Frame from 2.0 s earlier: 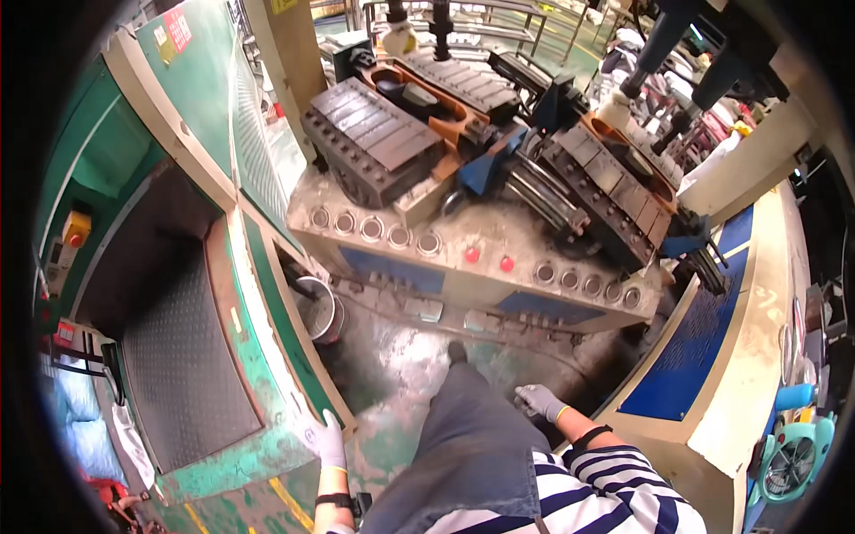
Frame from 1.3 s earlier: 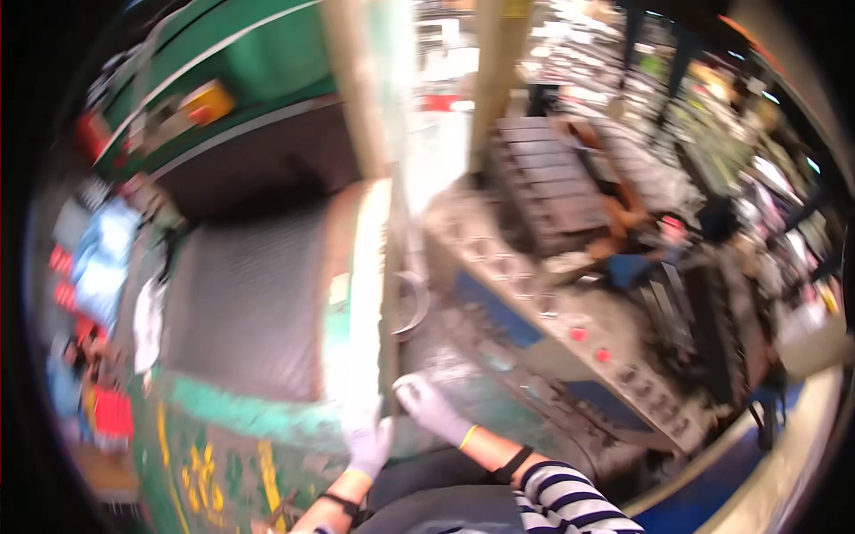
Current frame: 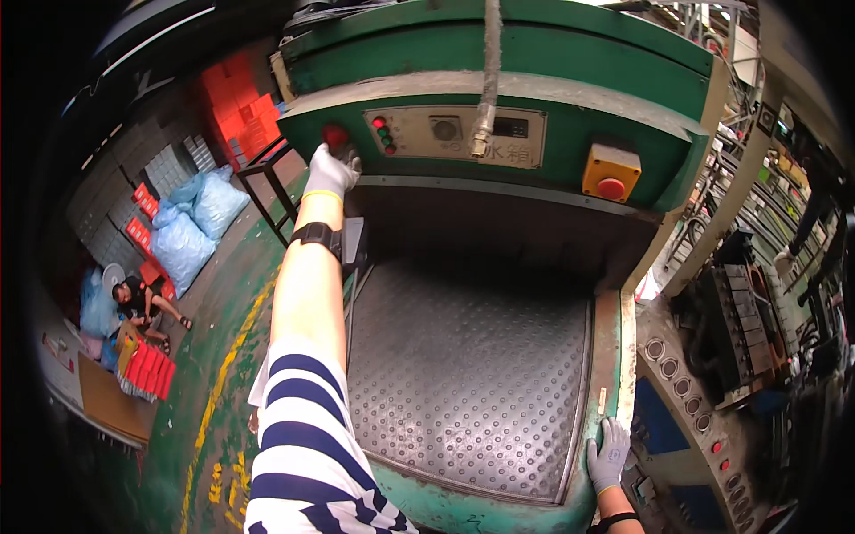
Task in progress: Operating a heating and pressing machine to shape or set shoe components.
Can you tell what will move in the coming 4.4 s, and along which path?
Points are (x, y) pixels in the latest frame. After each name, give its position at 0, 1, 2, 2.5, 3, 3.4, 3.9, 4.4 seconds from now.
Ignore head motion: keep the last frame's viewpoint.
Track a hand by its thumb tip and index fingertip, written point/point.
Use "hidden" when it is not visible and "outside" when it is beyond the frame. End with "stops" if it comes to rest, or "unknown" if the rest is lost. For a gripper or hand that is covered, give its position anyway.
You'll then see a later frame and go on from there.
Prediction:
left hand: (319, 140)/(338, 138) (333, 135)/(327, 143) (330, 129)/(328, 143) (335, 131)/(332, 145) (326, 137)/(344, 145) (326, 133)/(333, 137) (418, 269)/(431, 285) (572, 531)/(576, 525)

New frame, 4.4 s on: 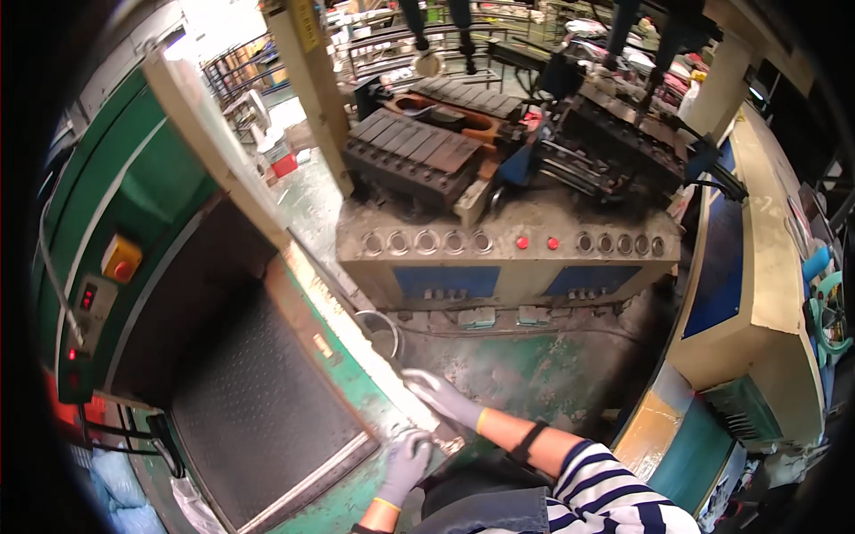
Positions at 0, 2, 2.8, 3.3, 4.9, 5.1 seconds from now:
black leather shoe on a last: (434, 113) (425, 115) (300, 401) (241, 432) hidden hidden
left hand: (430, 447)/(429, 439) (394, 381)/(366, 379) (299, 396)/(306, 375) (248, 436)/(226, 436) (711, 421)/(708, 405) (716, 418)/(709, 407)
right hand: (409, 387)/(405, 375) (441, 116)/(444, 105) (358, 395)/(325, 358) (477, 449)/(463, 441) (614, 506)/(622, 519) (617, 503)/(625, 516)

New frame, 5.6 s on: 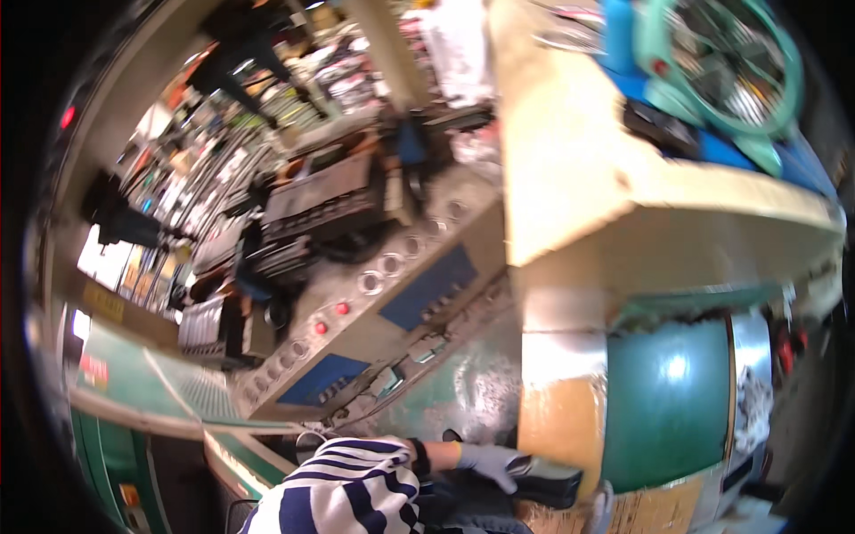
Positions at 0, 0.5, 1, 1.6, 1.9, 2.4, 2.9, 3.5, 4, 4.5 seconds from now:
black leather shoe on a last: (534, 481) (331, 442) (202, 295) (221, 280) (227, 285) (227, 283) (210, 284) stops
left hand: (508, 488)/(522, 465) (316, 449)/(325, 406) (276, 468)/(257, 477) (279, 477)/(257, 480) (281, 479)/(260, 483) (281, 477)/(259, 481) (272, 475)/(252, 477) (270, 468)/(249, 474) (276, 473)/(256, 480) (276, 475)/(256, 479)
right hand: (583, 492)/(596, 480) (351, 434)/(346, 419) (206, 286)/(210, 282) (217, 276)/(223, 269) (235, 286)/(234, 274) (236, 285)/(236, 273) (209, 281)/(212, 277) (417, 354)/(428, 355) (449, 367)/(458, 364) (448, 353)/(457, 353)

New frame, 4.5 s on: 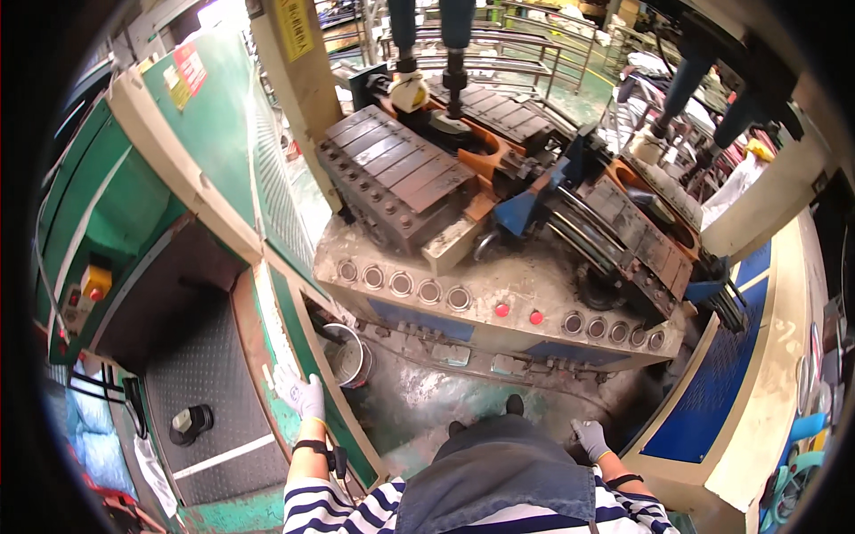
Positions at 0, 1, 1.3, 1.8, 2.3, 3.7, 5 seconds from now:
black leather shoe on a last: (655, 210) (641, 208) (643, 204) (676, 181) (361, 357) (196, 433) (196, 433)
left hand: (311, 379)/(281, 363) (408, 448)/(400, 443) (427, 478)/(425, 476) (509, 359)/(497, 332) (328, 403)/(347, 370) (197, 413)/(189, 401) outside/(640, 520)
right hand: (570, 429)/(571, 431) (648, 232)/(653, 216) (644, 227)/(652, 208) (679, 215)/(688, 193) (394, 415)/(376, 364) outside outside

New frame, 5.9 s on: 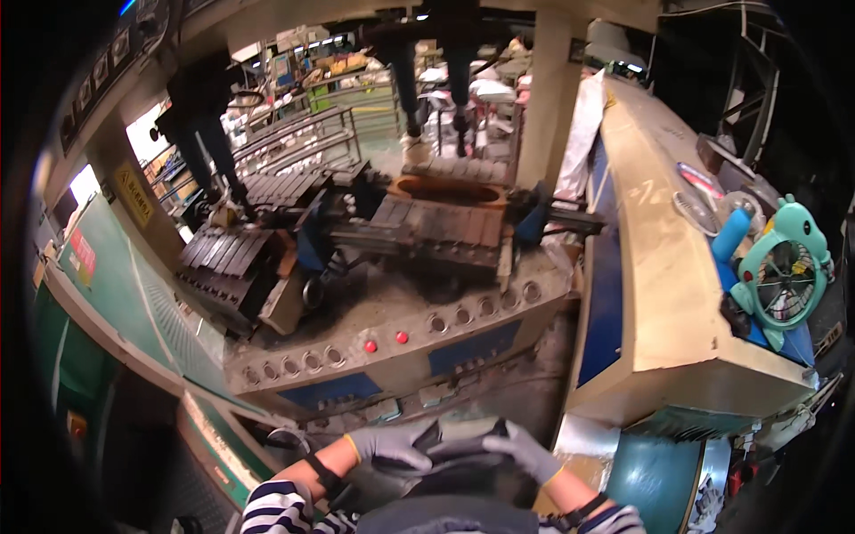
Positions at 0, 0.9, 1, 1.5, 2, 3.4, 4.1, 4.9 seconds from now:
black leather shoe on a last: (441, 447) (465, 183) (456, 184) (444, 195) (444, 199) (440, 197) (434, 192) (434, 192)
left hand: (430, 470)/(448, 443) (374, 430)/(375, 431) (373, 456)/(374, 455) (400, 501)/(404, 504) (388, 465)/(389, 467) (373, 439)/(368, 439) (286, 506)/(257, 503) (284, 505)/(256, 500)
right hand: (488, 447)/(483, 428) (485, 175)/(490, 172) (473, 174)/(478, 171) (468, 198)/(467, 184) (468, 206)/(466, 189) (464, 204)/(462, 186) (502, 412)/(507, 408) (466, 409)/(470, 410)

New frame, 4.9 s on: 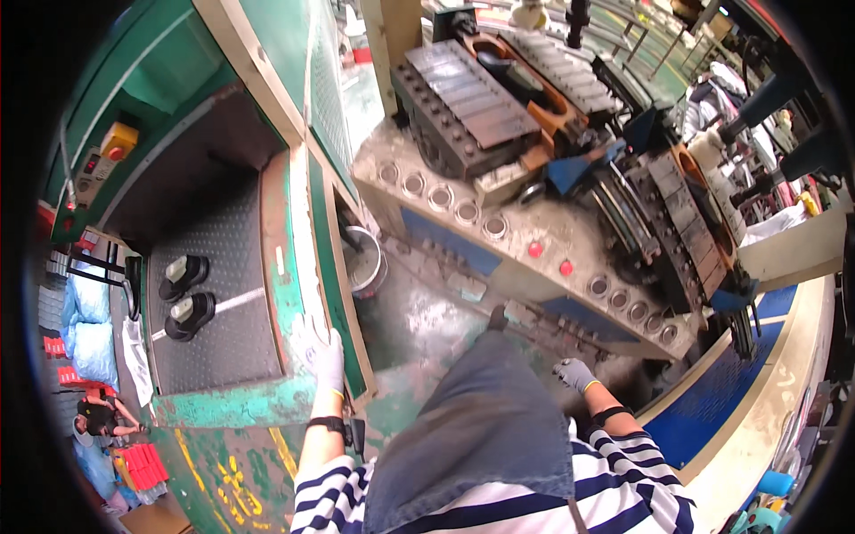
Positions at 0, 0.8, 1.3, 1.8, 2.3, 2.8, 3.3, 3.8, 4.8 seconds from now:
black leather shoe on a last: (514, 77) (513, 76) (515, 78) (525, 69) (334, 209) (211, 363) (189, 355) hidden hidden
left hand: (332, 333)/(305, 313) (323, 266)/(288, 246) (324, 269)/(289, 251) (330, 253)/(297, 240) (309, 247)/(308, 240) (189, 372)/(198, 354) (172, 363)/(174, 366) (492, 398)/(500, 388) (591, 530)/(593, 518)
right hand: (552, 371)/(551, 371) (529, 90)/(546, 77) (518, 91)/(535, 85) (552, 69)/(548, 65) (360, 230)/(377, 195) (277, 381)/(271, 363) (383, 411)/(385, 397) (499, 517)/(505, 517) outside

